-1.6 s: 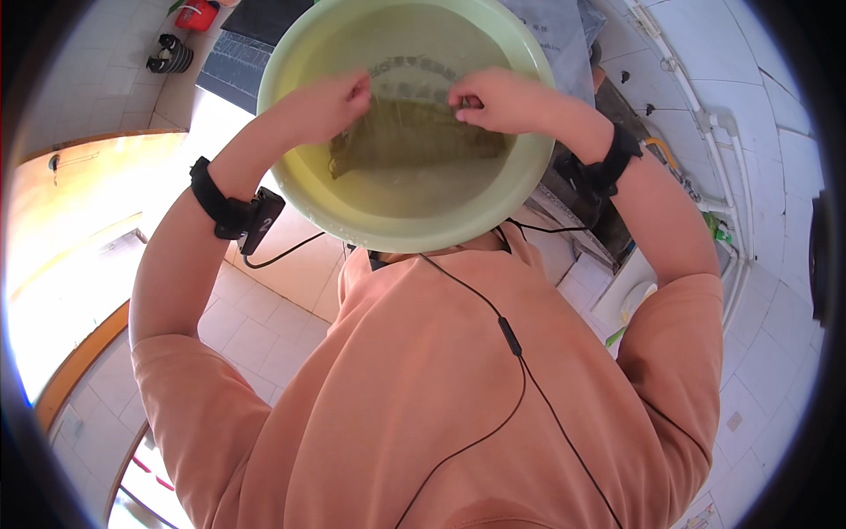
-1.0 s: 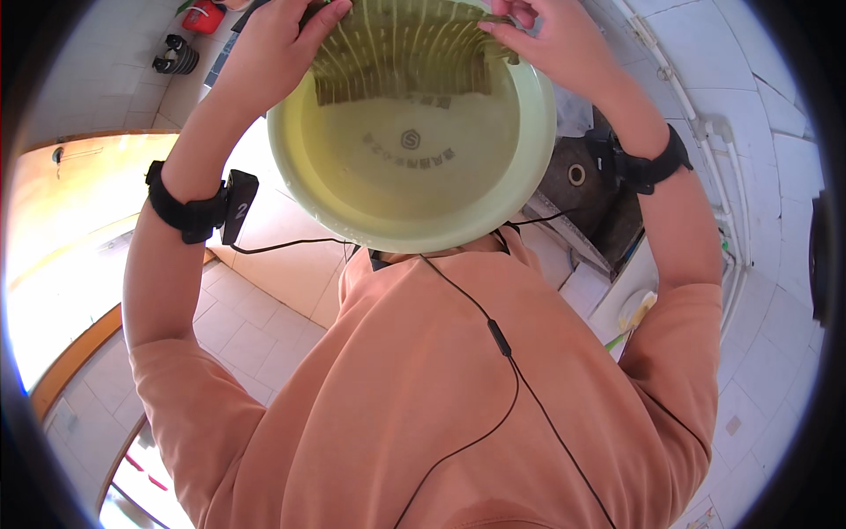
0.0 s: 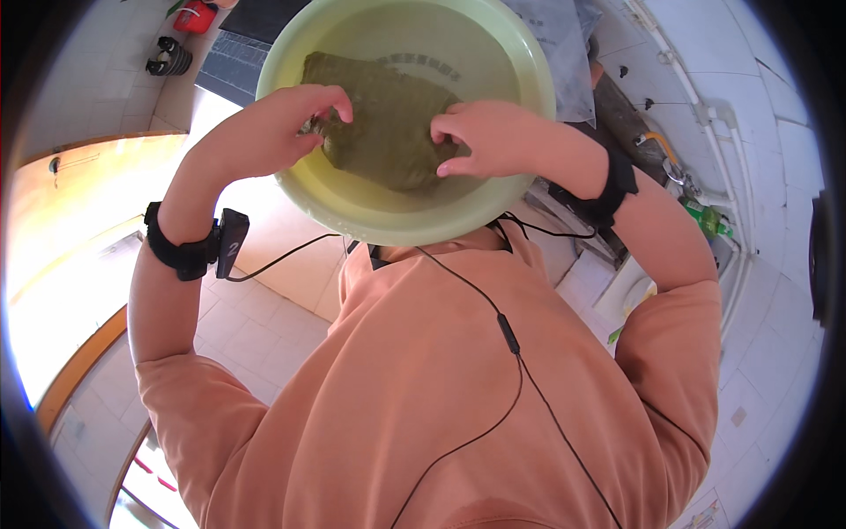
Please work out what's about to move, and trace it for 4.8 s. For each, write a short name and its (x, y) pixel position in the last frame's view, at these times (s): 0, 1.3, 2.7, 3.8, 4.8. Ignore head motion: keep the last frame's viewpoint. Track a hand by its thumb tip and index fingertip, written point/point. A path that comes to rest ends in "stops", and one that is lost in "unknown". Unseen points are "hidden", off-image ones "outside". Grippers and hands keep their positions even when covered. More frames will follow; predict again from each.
olive green cloth: (389, 122) (378, 105) (400, 91) (415, 87) (439, 92)
left hand: (316, 130)/(340, 113) (281, 146)/(337, 127) (276, 113)/(299, 102) (372, 105)/(382, 72) (406, 128)/(416, 100)
right hand: (446, 166)/(450, 139) (421, 168)/(428, 137) (524, 94)/(501, 77) (471, 100)/(452, 59) (472, 88)/(453, 61)

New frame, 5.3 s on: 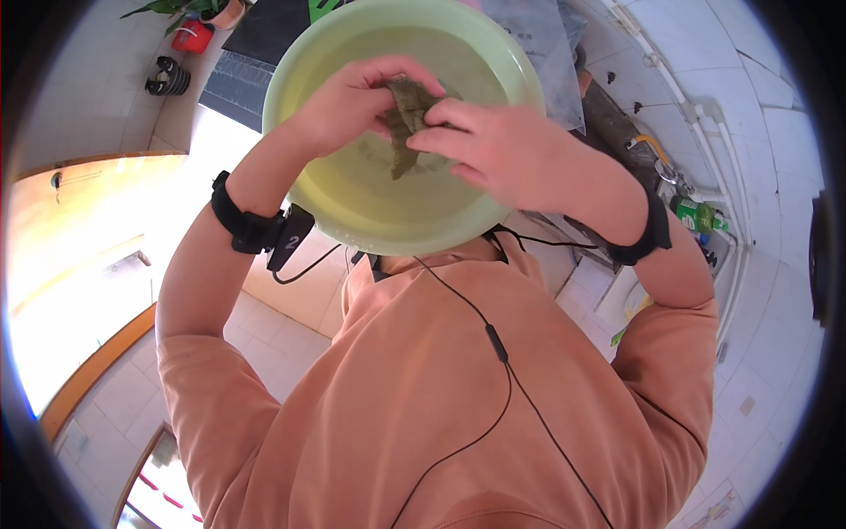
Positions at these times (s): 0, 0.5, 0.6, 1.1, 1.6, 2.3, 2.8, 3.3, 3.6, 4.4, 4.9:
olive green cloth: (408, 120) (417, 101) (417, 99) (420, 89) (428, 99) (421, 121) (430, 121) (429, 105) (437, 121) (440, 113) (390, 102)
left hand: (403, 97)/(431, 88) (401, 99)/(414, 71) (400, 93)/(413, 60) (413, 89)/(409, 58) (393, 90)/(407, 69) (411, 122)/(432, 115) (413, 142)/(405, 127) (418, 119)/(412, 125) (426, 126)/(430, 151) (405, 118)/(410, 100) (380, 121)/(379, 95)
right hand: (462, 168)/(427, 143) (440, 93)/(433, 58) (443, 89)/(434, 65) (436, 77)/(426, 33) (468, 85)/(459, 84) (458, 116)/(414, 86) (435, 120)/(452, 138) (438, 128)/(417, 87) (441, 132)/(427, 91) (431, 86)/(453, 124) (437, 113)/(440, 97)

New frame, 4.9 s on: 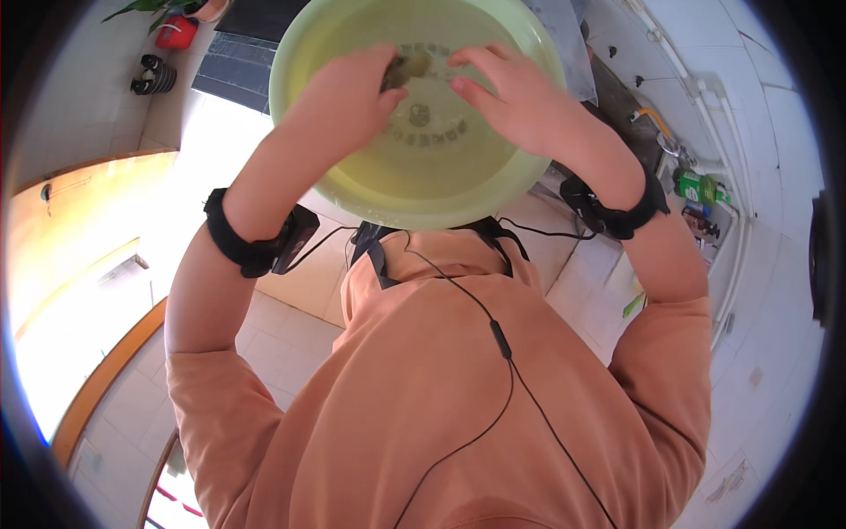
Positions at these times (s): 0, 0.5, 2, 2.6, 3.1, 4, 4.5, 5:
olive green cloth: (406, 69) (340, 101) (81, 101) hidden hidden hidden hidden hidden
left hand: (397, 88)/(394, 61) (343, 99)/(337, 76) (86, 102)/(85, 90) unknown
right hand: (458, 79)/(457, 64) (485, 125)/(469, 85) (80, 103)/(86, 92) unknown

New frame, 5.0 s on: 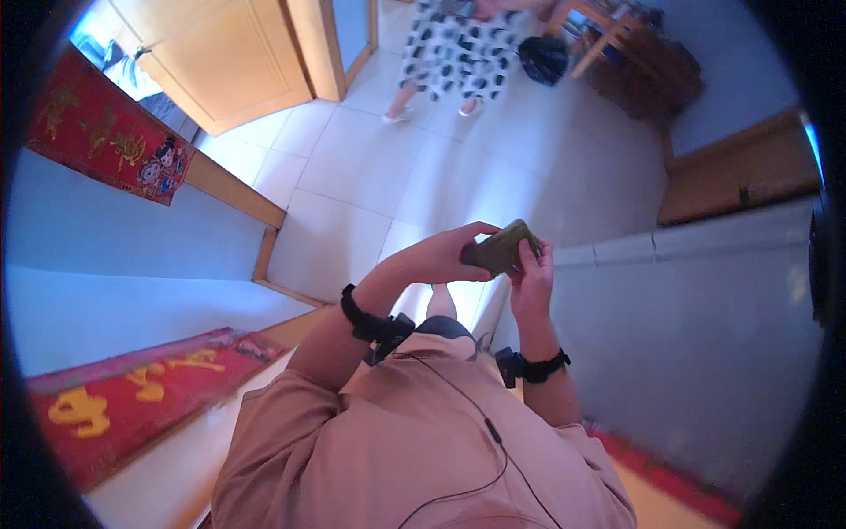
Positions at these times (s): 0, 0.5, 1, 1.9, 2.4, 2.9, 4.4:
olive green cloth: (504, 249) (342, 72) (280, 37) (245, 6) (219, 17) (183, 39) (74, 152)
left hand: (484, 277)/(496, 235) (355, 70)/(346, 65) (261, 32)/(277, 30) (223, 14)/(238, 7) (217, 23)/(212, 19) (178, 39)/(179, 42) (70, 159)/(71, 153)
right hand: (525, 238)/(526, 235) (346, 77)/(348, 64) (296, 25)/(295, 25) outside (230, 10)/(226, 5) (186, 29)/(189, 32) (77, 147)/(73, 149)

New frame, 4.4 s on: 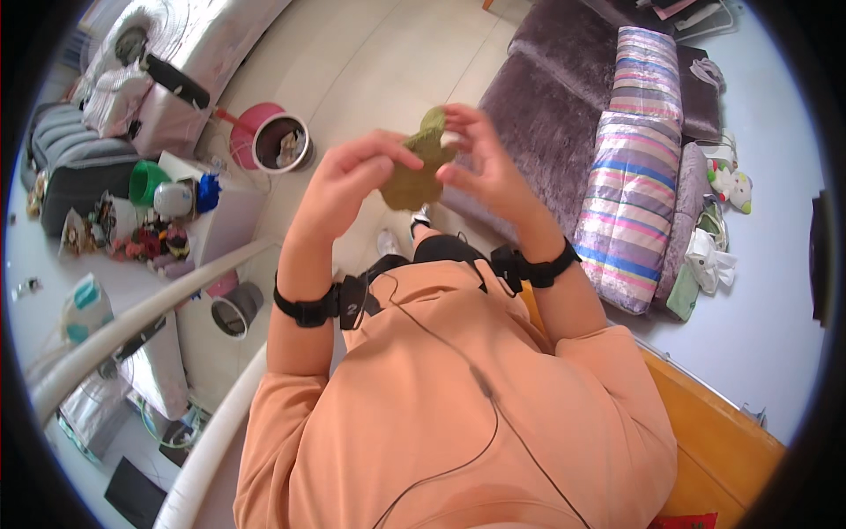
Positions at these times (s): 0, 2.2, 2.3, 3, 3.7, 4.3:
olive green cloth: (416, 165) (478, 518) (470, 519) outside outside outside
left hand: (385, 166)/(411, 156) (488, 517)/(475, 517) (478, 518)/(468, 516) outside outside outside
right hand: (437, 166)/(443, 117) (475, 522)/(476, 521) (468, 524)/(467, 524) outside outside outside

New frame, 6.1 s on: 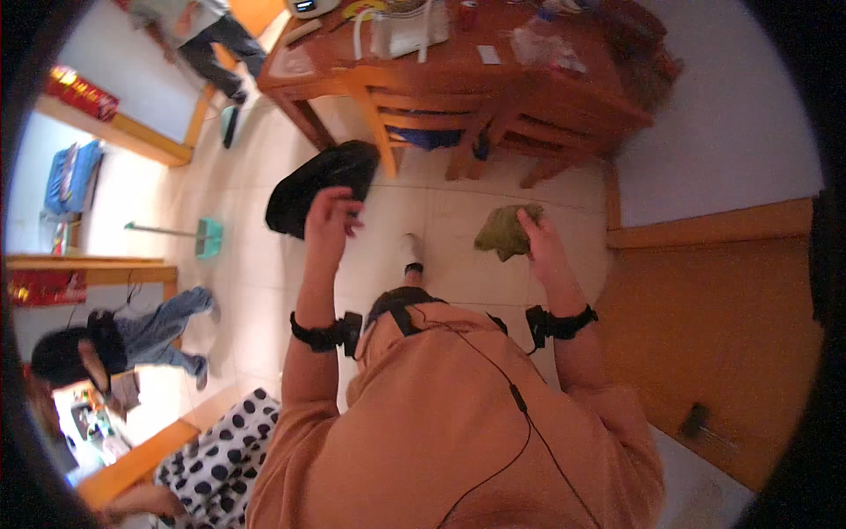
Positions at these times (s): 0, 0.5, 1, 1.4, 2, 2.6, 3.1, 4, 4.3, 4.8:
olive green cloth: (506, 230) (468, 95) (375, 105) (464, 110) (470, 97) (477, 84) (505, 131) (587, 150) (579, 123) (537, 125)
left hand: (341, 198)/(348, 190) (386, 102)/(386, 69) (357, 113)/(348, 85) (354, 105)/(361, 82) (371, 96)/(377, 85) (385, 66)/(372, 52) (493, 120)/(492, 116) (517, 245)/(511, 234) (523, 223)/(518, 212) (541, 130)/(531, 117)
right hand: (522, 206)/(510, 213) (482, 102)/(486, 78) (392, 109)/(382, 84) (481, 118)/(473, 100) (388, 98)/(386, 89) (486, 81)/(486, 70) (517, 122)/(503, 119) (596, 151)/(592, 140) (580, 133)/(585, 113) (545, 144)/(540, 113)

